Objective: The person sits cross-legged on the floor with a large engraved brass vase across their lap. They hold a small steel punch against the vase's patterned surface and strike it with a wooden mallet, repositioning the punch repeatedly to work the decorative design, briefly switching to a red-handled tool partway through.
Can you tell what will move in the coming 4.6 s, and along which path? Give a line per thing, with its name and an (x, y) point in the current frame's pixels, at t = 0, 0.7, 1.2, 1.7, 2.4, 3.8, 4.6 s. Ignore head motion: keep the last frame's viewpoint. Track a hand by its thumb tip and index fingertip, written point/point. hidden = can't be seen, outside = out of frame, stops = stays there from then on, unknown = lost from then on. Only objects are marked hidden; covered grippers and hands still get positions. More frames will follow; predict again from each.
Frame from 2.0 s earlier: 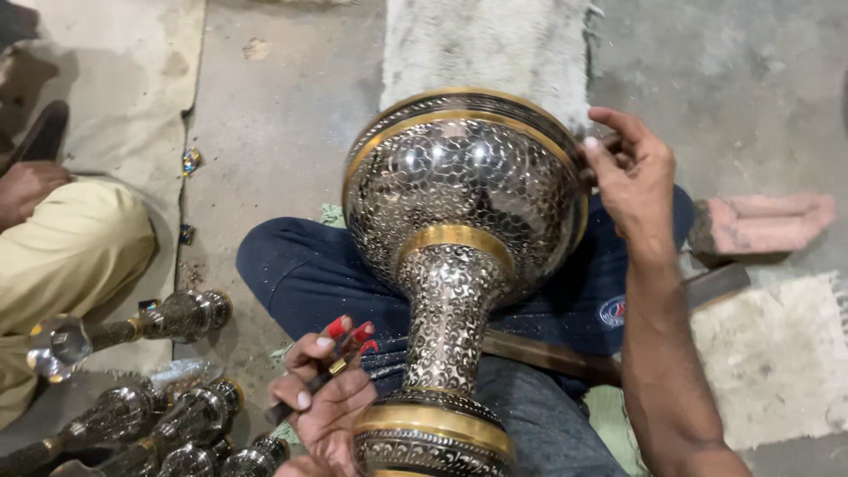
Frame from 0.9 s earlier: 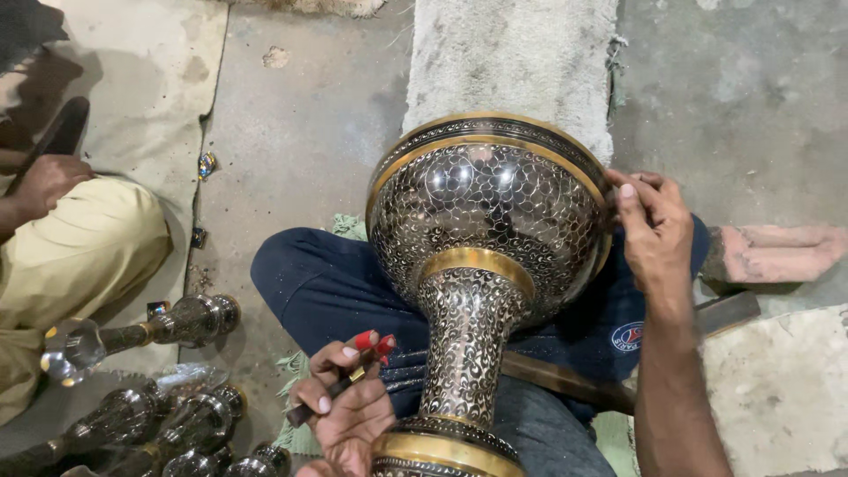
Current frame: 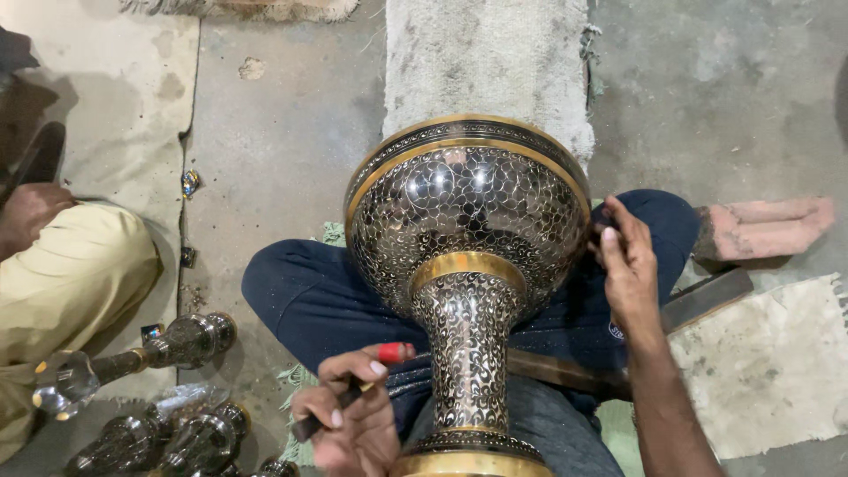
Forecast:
small steel punch: (342, 400) (330, 230) (328, 211) (406, 208) (421, 213) (436, 233) hidden
wooden mallet stick: (572, 372) (591, 381) (715, 296) (781, 235) (342, 145) (304, 183) (323, 189)
left hand: (334, 419)/(338, 405) (343, 237)/(325, 208) (350, 222)/(331, 191) (429, 214)/(408, 187) (446, 212)/(419, 190) (450, 219)/(440, 212) (453, 223)/(449, 228)
right hand: (606, 234)/(606, 207) (622, 404)/(625, 373) (668, 340)/(687, 306) (768, 236)/(761, 193) (622, 121)/(529, 64) (586, 161)/(541, 132) (591, 145)/(548, 124)

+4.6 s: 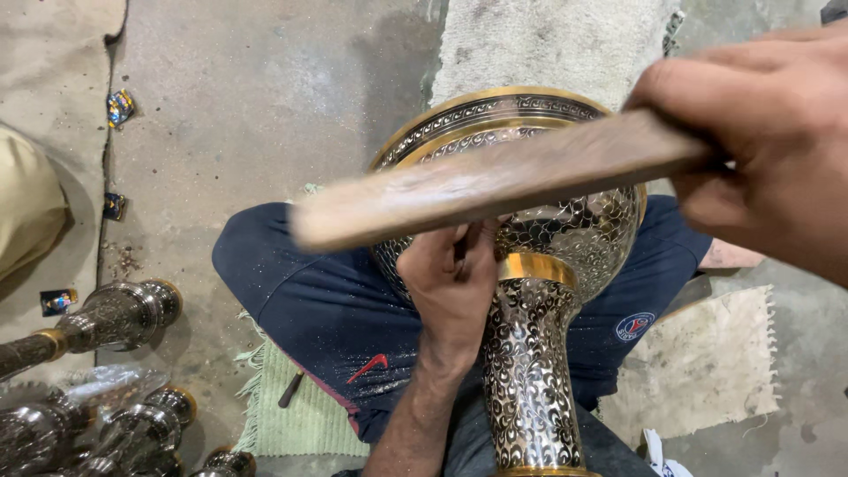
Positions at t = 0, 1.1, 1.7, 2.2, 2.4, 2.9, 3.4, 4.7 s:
small steel punch: hidden hidden (464, 240) hidden hidden hidden (503, 204) hidden
wooden mallet stick: (527, 176) (548, 143) (556, 180) (544, 177) (554, 186) (565, 185) (578, 157) (611, 198)
left hand: (495, 211)/(489, 215) (495, 209)/(498, 193) (502, 214)/(507, 206) (508, 214)/(505, 219) (510, 221)/(503, 216) (499, 219)/(497, 217) (499, 216)/(501, 206) (525, 221)/(537, 190)
right hand: (691, 148)/(651, 114) (704, 140)/(676, 115) (701, 174)/(679, 145) (694, 181)/(660, 147) (698, 182)/(669, 156) (687, 196)/(684, 161) (687, 190)/(680, 161) (698, 231)/(699, 201)

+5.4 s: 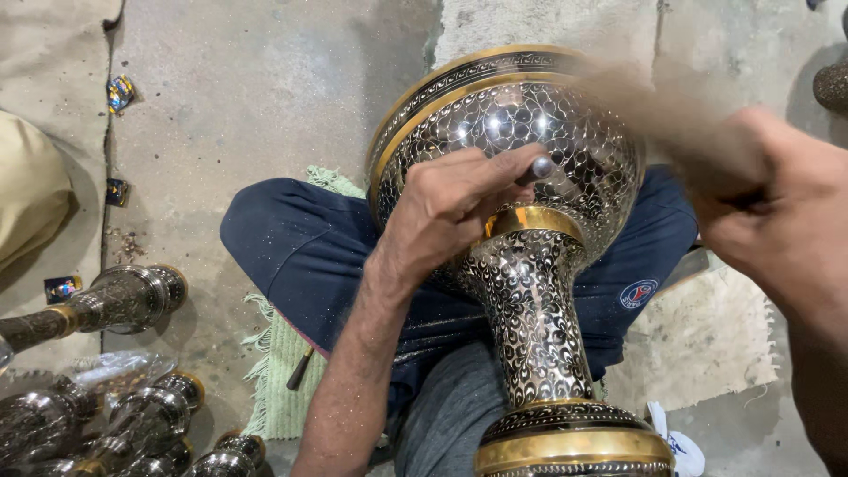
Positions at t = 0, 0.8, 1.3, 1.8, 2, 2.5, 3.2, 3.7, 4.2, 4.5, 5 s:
small steel punch: (533, 172) (496, 157) (470, 146) (450, 149) (478, 151) (506, 160) (499, 158) (494, 156) (492, 163) hidden hidden
wooden mallet stick: (682, 126) (633, 160) (673, 110) (750, 248) (751, 184) (689, 35) (591, 137) (612, 77) (528, 108) (555, 120) (554, 121)
left hand: (524, 183)/(546, 157) (532, 184)/(543, 149) (495, 156)/(493, 131) (470, 159)/(455, 125) (501, 163)/(493, 127) (514, 170)/(515, 129) (516, 178)/(516, 163) (512, 166)/(505, 134) (508, 163)/(506, 155) (503, 168)/(505, 160) (511, 165)/(513, 155)
right hand: (693, 177)/(707, 150) (736, 182)/(736, 157) (743, 135)/(761, 135) (627, 229)/(646, 226) (643, 228)/(656, 214) (729, 119)/(737, 61) (700, 139)/(650, 83) (704, 117)/(691, 65) (701, 79)/(666, 56) (692, 86)/(666, 67) (686, 98)/(667, 74)

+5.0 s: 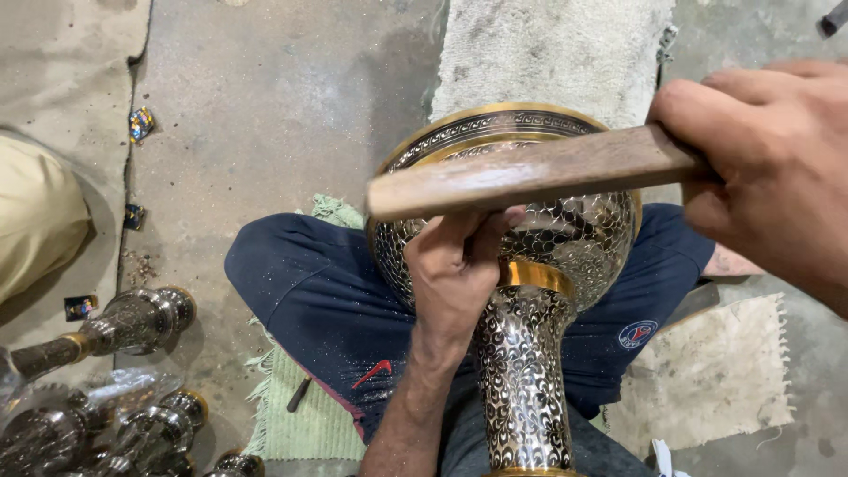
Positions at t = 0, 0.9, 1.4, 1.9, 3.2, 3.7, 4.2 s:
small steel punch: hidden (491, 225) hidden hidden (431, 189) (559, 228) (562, 240)
wooden mallet stick: (550, 171) (531, 185) (518, 192) (519, 179) (596, 151) (631, 258) (657, 255)
left hand: (506, 212)/(508, 203) (511, 226)/(508, 216) (488, 225)/(494, 226) (484, 227)/(493, 232) (470, 203)/(464, 184) (535, 240)/(565, 208) (532, 249)/(565, 221)
right hand: (681, 157)/(661, 134) (670, 168)/(663, 141) (661, 189)/(649, 150) (658, 183)/(652, 156) (696, 216)/(704, 183) (623, 348)/(647, 311) (647, 344)/(668, 313)

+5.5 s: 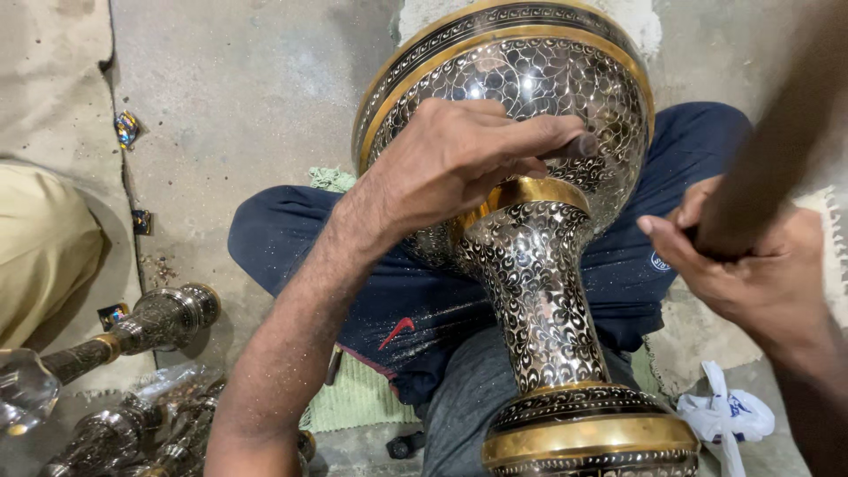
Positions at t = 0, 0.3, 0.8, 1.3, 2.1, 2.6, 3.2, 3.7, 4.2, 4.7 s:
small steel punch: (572, 147) (567, 152) (572, 148) (591, 157) (591, 165) (594, 171) (598, 171) (614, 129) (598, 146) (593, 133)
wooden mallet stick: (782, 139) (641, 140) (666, 131) (650, 146) (727, 193) (664, 177) (641, 163) (681, 153) (673, 113) (773, 79)
left hand: (542, 168)/(570, 132) (542, 172)/(578, 127) (542, 167)/(580, 129) (555, 166)/(597, 139) (550, 172)/(599, 141) (552, 165)/(601, 146) (568, 167)/(609, 152) (593, 147)/(629, 104) (575, 171)/(605, 123) (569, 163)/(593, 114)
right hand: (654, 235)/(673, 215) (660, 230)/(679, 204) (659, 230)/(685, 199) (656, 241)/(680, 204) (647, 245)/(670, 232) (654, 231)/(681, 219) (648, 243)/(671, 220) (668, 244)/(692, 217) (738, 177)/(751, 156) (728, 171)/(753, 163)

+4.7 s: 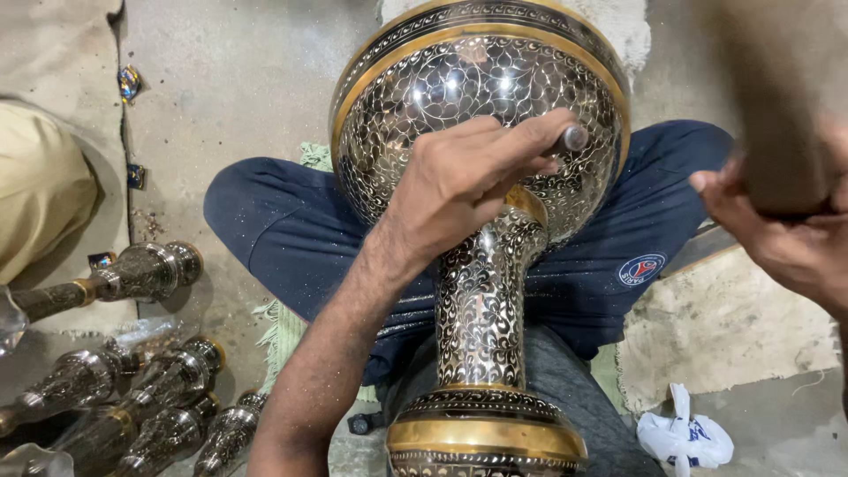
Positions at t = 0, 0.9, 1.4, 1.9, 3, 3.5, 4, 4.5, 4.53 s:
small steel punch: (566, 140) (569, 144) (565, 138) (562, 133) hidden (547, 132) (550, 135) stops
wooden mallet stick: (766, 106) (662, 115) (641, 141) (673, 115) (618, 113) (685, 72) (612, 117) (645, 103) (624, 125)
left hand: (542, 168)/(564, 121) (538, 172)/(571, 120) (531, 169)/(564, 127) (543, 162)/(573, 113) (515, 134)/(550, 99) (531, 150)/(548, 119) (531, 157)/(551, 124) (518, 148)/(554, 118) (517, 144)/(554, 116)
right hand: (709, 195)/(734, 191) (698, 190)/(684, 130) (705, 178)/(712, 131) (726, 180)/(740, 182) (711, 176)/(717, 72) (707, 180)/(711, 88) (709, 189)/(700, 92) (699, 171)/(699, 76) (708, 174)/(693, 84)

